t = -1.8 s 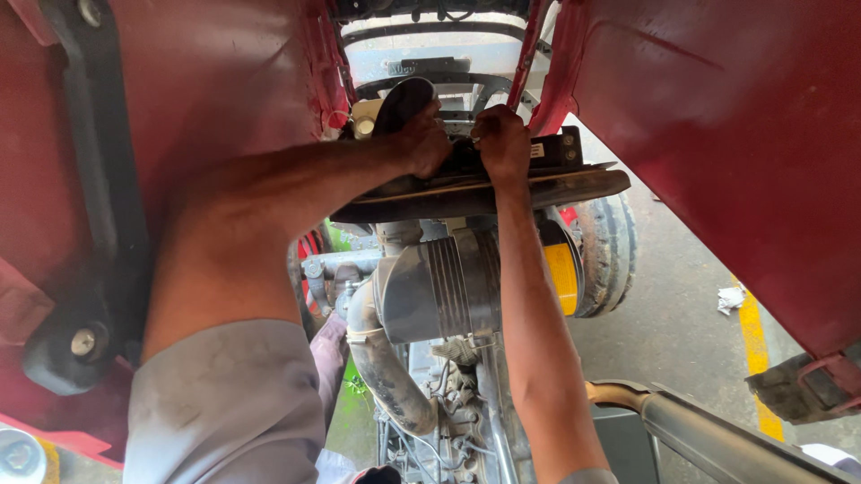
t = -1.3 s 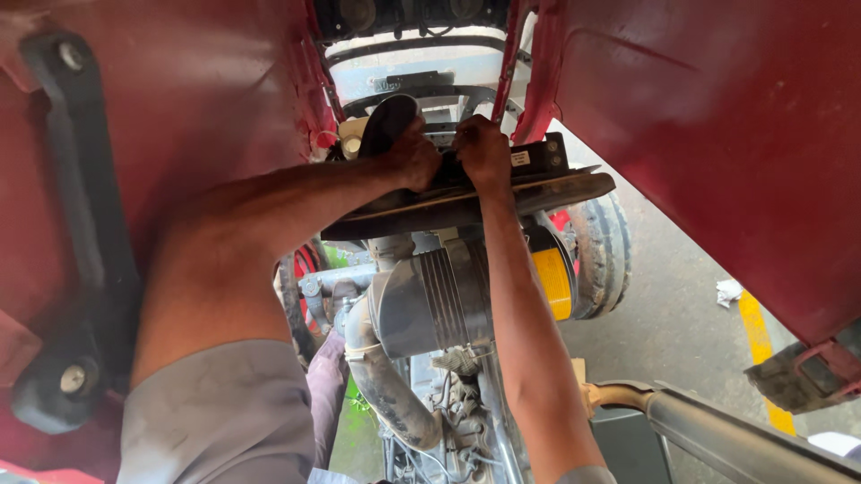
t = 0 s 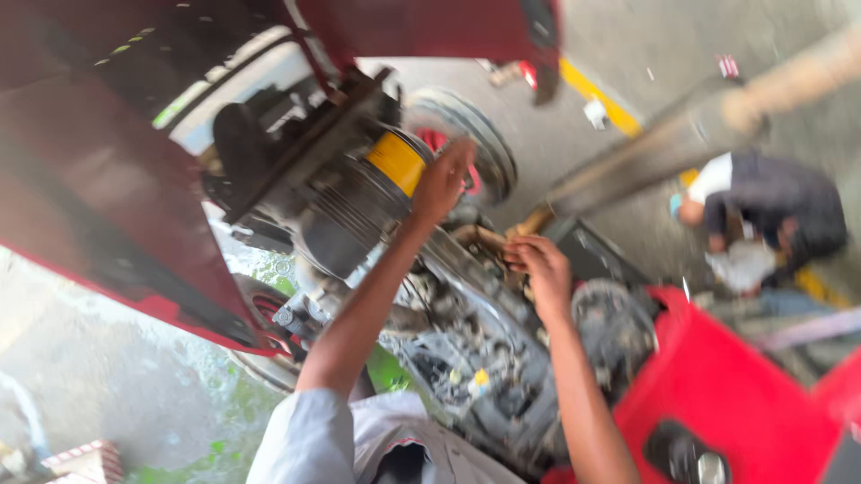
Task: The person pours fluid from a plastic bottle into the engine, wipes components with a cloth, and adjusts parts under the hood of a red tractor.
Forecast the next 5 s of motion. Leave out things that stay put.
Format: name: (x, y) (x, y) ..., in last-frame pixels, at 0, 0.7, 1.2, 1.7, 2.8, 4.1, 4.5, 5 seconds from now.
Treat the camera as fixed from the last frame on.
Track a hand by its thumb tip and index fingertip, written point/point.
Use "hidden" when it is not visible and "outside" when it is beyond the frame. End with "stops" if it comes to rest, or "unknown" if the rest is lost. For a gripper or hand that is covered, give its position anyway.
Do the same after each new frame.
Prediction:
olive green cloth rag: hidden hidden hidden hidden hidden (596, 375) (601, 357) (662, 390)
left hand: (465, 160)/(466, 149) (668, 452)/(670, 444) outside outside/(820, 476) (598, 371)/(605, 357) (611, 373)/(612, 334) (583, 348)/(591, 326) (650, 400)/(687, 376)
right hand: (524, 249)/(517, 243) outside outside outside/(751, 476) (731, 440)/(786, 446) (602, 353)/(586, 339) (576, 402)/(591, 366) (678, 416)/(659, 362)

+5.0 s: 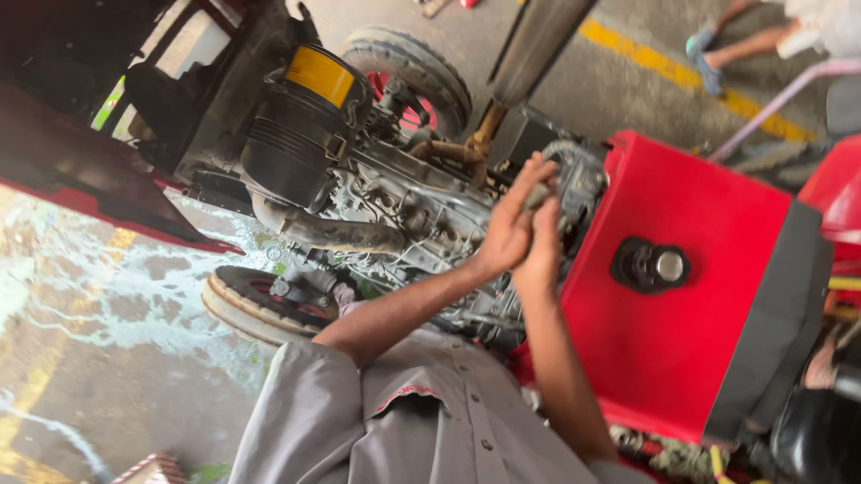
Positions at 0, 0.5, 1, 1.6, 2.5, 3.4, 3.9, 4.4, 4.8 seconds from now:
olive green cloth rag: (541, 194) (491, 245) (453, 183) (597, 239) (532, 280) (484, 243) (571, 249) (539, 269) (465, 190)
left hand: (532, 207)/(548, 166) (491, 249)/(501, 224) (449, 181)/(464, 155) (523, 264)/(545, 220) (512, 264)/(512, 270) (477, 165)/(482, 146) (551, 240)/(553, 205) (536, 263)/(538, 252) (496, 178)/(502, 173)
right hand: (559, 211)/(542, 175) (505, 219)/(507, 187) (472, 234)/(461, 208) (612, 199)/(590, 205) (520, 238)/(502, 229) (509, 232)/(503, 210) (592, 211)/(579, 188) (611, 209)/(608, 177) (540, 245)/(521, 225)

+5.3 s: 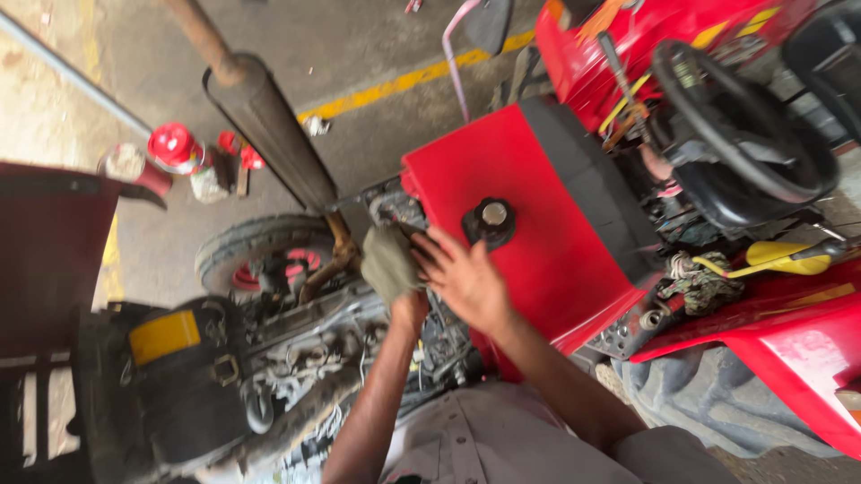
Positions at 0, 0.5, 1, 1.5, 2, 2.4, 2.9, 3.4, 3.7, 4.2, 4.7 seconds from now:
olive green cloth rag: (390, 262) (416, 270) (458, 289) (430, 279) (462, 291) (454, 267) (500, 283) (473, 261) (459, 278) (442, 256) (439, 275)
left hand: (403, 262)/(401, 243) (456, 274)/(451, 253) (478, 276)/(473, 260) (450, 267)/(442, 245) (485, 289)/(471, 252) (491, 283)/(484, 261) (490, 274)/(475, 242) (470, 261)/(473, 243) (451, 278)/(449, 253) (443, 269)/(433, 236) (404, 286)/(408, 277)
right hand: (484, 245)/(428, 228) (520, 228)/(463, 211) (511, 230)/(471, 196) (558, 217)/(493, 188) (522, 251)/(483, 191) (520, 240)/(485, 187) (533, 212)/(485, 178) (527, 208)/(476, 176) (543, 201)/(474, 172) (462, 276)/(456, 258) (479, 268)/(473, 272)

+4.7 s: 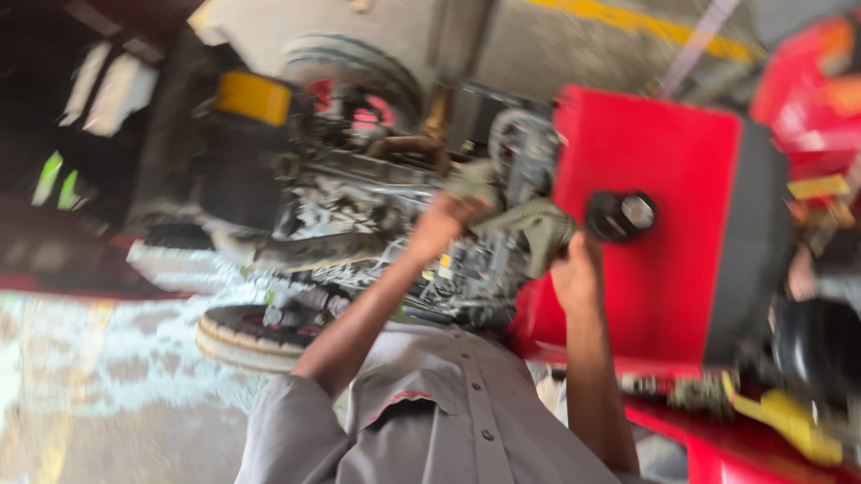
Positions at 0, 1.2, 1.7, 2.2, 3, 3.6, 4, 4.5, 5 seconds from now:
olive green cloth rag: (518, 218) (231, 146) (326, 167) (242, 140) (301, 147) (171, 80) (209, 135) (178, 133) (191, 141)
left hand: (476, 211)/(483, 204) (219, 161)/(197, 147) (221, 156)/(205, 143) (222, 152)/(210, 144) (223, 151)/(215, 143) (226, 153)/(218, 144) (226, 149)/(216, 138) (215, 149)/(208, 139) (220, 157)/(213, 142)
right hand: (565, 231)/(557, 232) (245, 153)/(231, 146) (331, 155)/(324, 155) (259, 150)/(247, 140) (322, 126)/(303, 126) (163, 73)/(160, 71) (206, 132)/(204, 136) (175, 134)/(172, 131) (192, 136)/(186, 134)

